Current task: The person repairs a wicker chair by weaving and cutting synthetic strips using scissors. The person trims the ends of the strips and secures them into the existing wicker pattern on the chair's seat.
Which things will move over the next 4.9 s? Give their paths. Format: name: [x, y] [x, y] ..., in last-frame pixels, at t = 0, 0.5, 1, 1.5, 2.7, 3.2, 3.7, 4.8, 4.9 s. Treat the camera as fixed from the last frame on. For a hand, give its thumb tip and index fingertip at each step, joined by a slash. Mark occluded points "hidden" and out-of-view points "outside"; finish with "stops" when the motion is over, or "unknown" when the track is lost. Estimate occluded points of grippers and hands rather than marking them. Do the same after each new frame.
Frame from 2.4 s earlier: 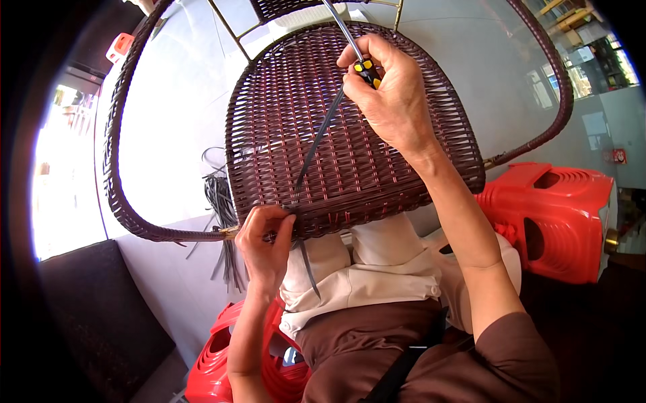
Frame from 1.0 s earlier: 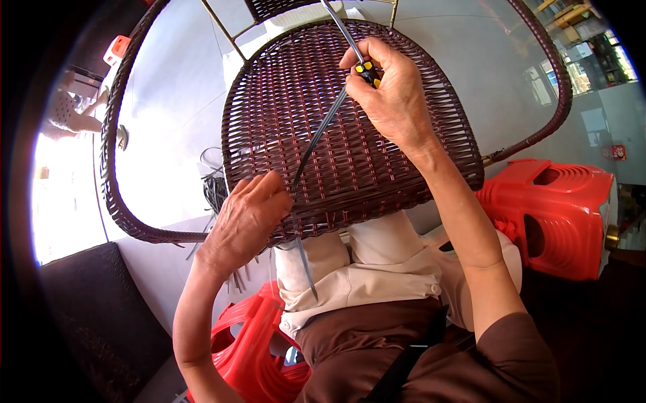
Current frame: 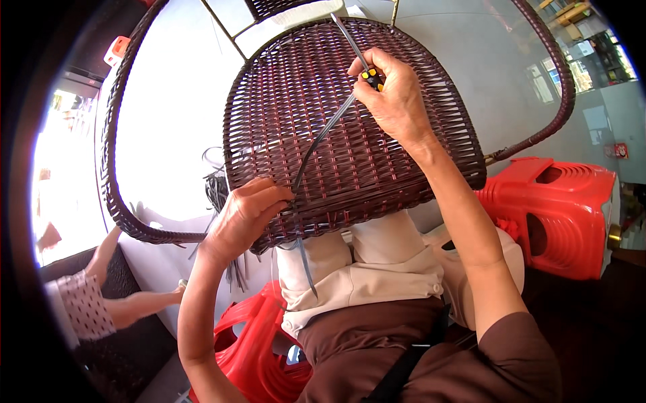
screwdriver with black and yellow handle: [368, 70] [369, 69] [371, 69] [362, 56] [368, 59] [355, 50] [319, 37] [256, 7] [254, 7]
dark synthetic wicker strip: [307, 157] [307, 158] [309, 157] [308, 155] [307, 158] [305, 156] [294, 156] [281, 151] [280, 151]
left hand: [281, 205]/[287, 196] [278, 207]/[284, 199] [270, 208]/[279, 208] [273, 214]/[275, 214] [279, 201]/[277, 201] [285, 213]/[272, 216] [282, 203]/[270, 201] [298, 212]/[280, 201] [296, 213]/[279, 202]
right hand: [355, 85]/[355, 77] [358, 83]/[356, 75] [359, 82]/[357, 74] [347, 72]/[344, 62] [350, 76]/[349, 67] [340, 66]/[337, 49] [311, 55]/[304, 31] [249, 14]/outside [249, 15]/outside

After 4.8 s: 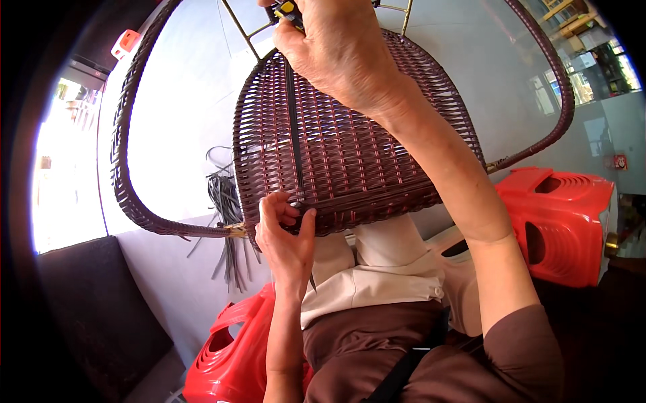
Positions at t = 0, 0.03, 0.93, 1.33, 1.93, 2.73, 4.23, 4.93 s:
screwdriver with black and yellow handle: [285, 7] [282, 7] [307, 134] [316, 173] [317, 162] [315, 158] [306, 146] [329, 114]
dark synthetic wicker strip: [297, 149] [296, 149] [289, 145] [291, 158] [289, 131] [312, 154] [299, 159] [309, 158]
left hand: [306, 212]/[289, 200] [305, 213]/[288, 201] [294, 172]/[289, 176] [288, 165]/[286, 172] [288, 153]/[288, 162] [275, 149]/[270, 135] [319, 263]/[309, 259] [320, 261]/[308, 256]
right hand: [277, 14]/outside [277, 14]/outside outside [319, 185]/[326, 177] [303, 184]/[309, 174] [301, 171]/[305, 174] [297, 172]/[293, 157] [303, 123]/[313, 121]

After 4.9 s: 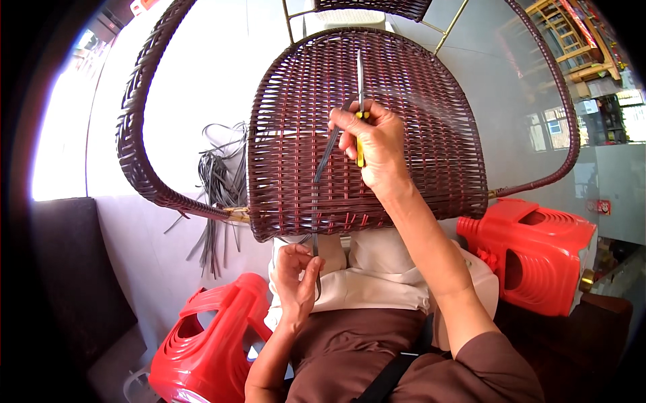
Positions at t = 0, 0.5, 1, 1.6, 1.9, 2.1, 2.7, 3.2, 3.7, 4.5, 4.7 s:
screwdriver with black and yellow handle: [361, 111] [374, 125] [341, 233] [333, 175] [314, 231] [311, 239] [388, 244] [344, 203] [339, 206] [333, 207] [333, 208]
dark synthetic wicker strip: [328, 151] [357, 100] [314, 209] [294, 251] [295, 266] [294, 256] [328, 244] [332, 234] [327, 239] stops
left hand: [316, 258]/[304, 251] [274, 225]/[268, 212] [300, 164]/[307, 165] [246, 288]/[249, 289] [222, 245]/[227, 247] [247, 179]/[254, 184] [304, 198]/[303, 194] stops
right hand: [333, 114]/[343, 115] [343, 157]/[354, 158] [316, 244]/[322, 237] [322, 187]/[321, 173] [321, 232]/[310, 214] [322, 237]/[310, 216] [391, 260]/[382, 230] [346, 218]/[342, 192] [340, 222]/[338, 199] [336, 228]/[337, 203] [336, 228]/[336, 204]

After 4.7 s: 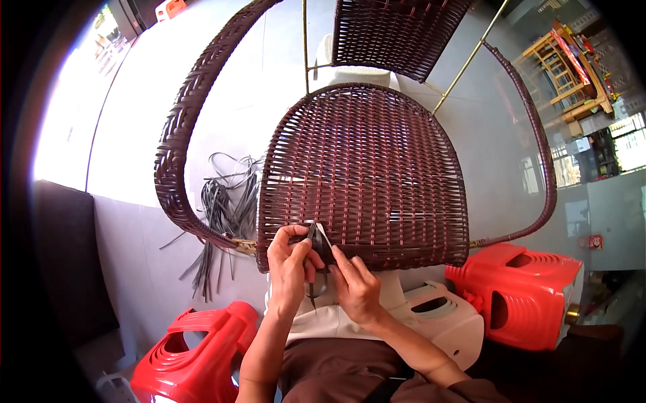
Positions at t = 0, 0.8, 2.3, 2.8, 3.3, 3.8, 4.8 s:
screwdriver with black and yellow handle: [333, 251] [334, 251] [339, 246] [336, 243] [346, 238] [340, 238] [335, 236]
dark synthetic wicker strip: [325, 277] [322, 276] [336, 275] [333, 277] [339, 273] [336, 273] [333, 266]
left hand: [307, 240]/[307, 234] [305, 235]/[309, 248] [310, 231]/[314, 244] stops
right hand: [334, 269]/[336, 247] [337, 269]/[337, 248] [339, 255]/[339, 236] [336, 261]/[339, 238] [347, 252]/[347, 233] [341, 250]/[341, 232] [338, 254]/[339, 233]

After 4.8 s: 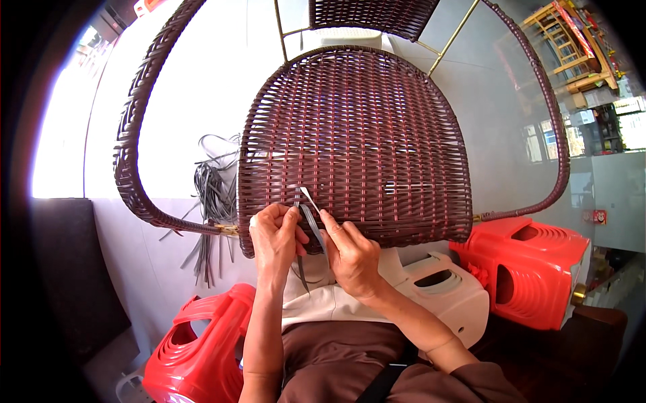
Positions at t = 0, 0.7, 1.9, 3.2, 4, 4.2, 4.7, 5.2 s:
screwdriver with black and yellow handle: [322, 215] [330, 209] [322, 210] [335, 173] [304, 162] [290, 166] [292, 137] [353, 82]
dark synthetic wicker strip: [323, 248] [323, 246] [316, 240] [309, 226] [284, 225] [285, 221] [298, 191] [308, 148]
left hand: [294, 208]/[299, 221] [296, 207]/[298, 220] [292, 213]/[292, 185] [279, 233]/[269, 218] [263, 255]/[254, 239] [263, 254]/[256, 236] [273, 232]/[266, 217] [285, 208]/[283, 194]
right hand: [328, 235]/[326, 212] [333, 221]/[333, 202] [323, 228]/[325, 205] [326, 179]/[332, 178] [298, 171]/[303, 169] [301, 175]/[298, 168] [307, 147]/[300, 135] [337, 82]/[340, 82]

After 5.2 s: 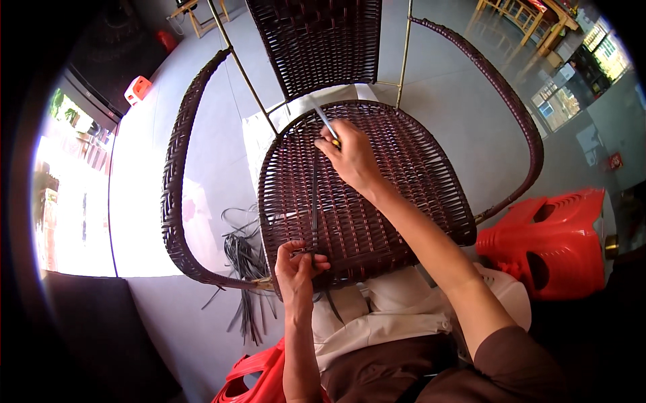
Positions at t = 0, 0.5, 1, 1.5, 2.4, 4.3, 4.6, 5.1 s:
screwdriver with black and yellow handle: [334, 137] [317, 189] [336, 185] [327, 195] [314, 162] [324, 120] [336, 134] [358, 225]
dark synthetic wicker strip: [314, 201] [311, 201] [316, 215] [315, 216] [306, 203] [308, 189] [311, 196] [334, 217]
left hand: [308, 254]/[304, 243] [309, 255]/[304, 247] [307, 255]/[306, 248] [307, 256]/[305, 248] [309, 250]/[305, 247] [306, 218]/[299, 202] [318, 217]/[320, 213] [275, 220]/[286, 203]
right hand: [322, 141]/[324, 140] [307, 199]/[312, 197] [322, 199]/[320, 195] [312, 203]/[317, 204] [299, 167]/[300, 167] [295, 128]/[294, 130] [307, 140]/[305, 141] [334, 234]/[334, 236]

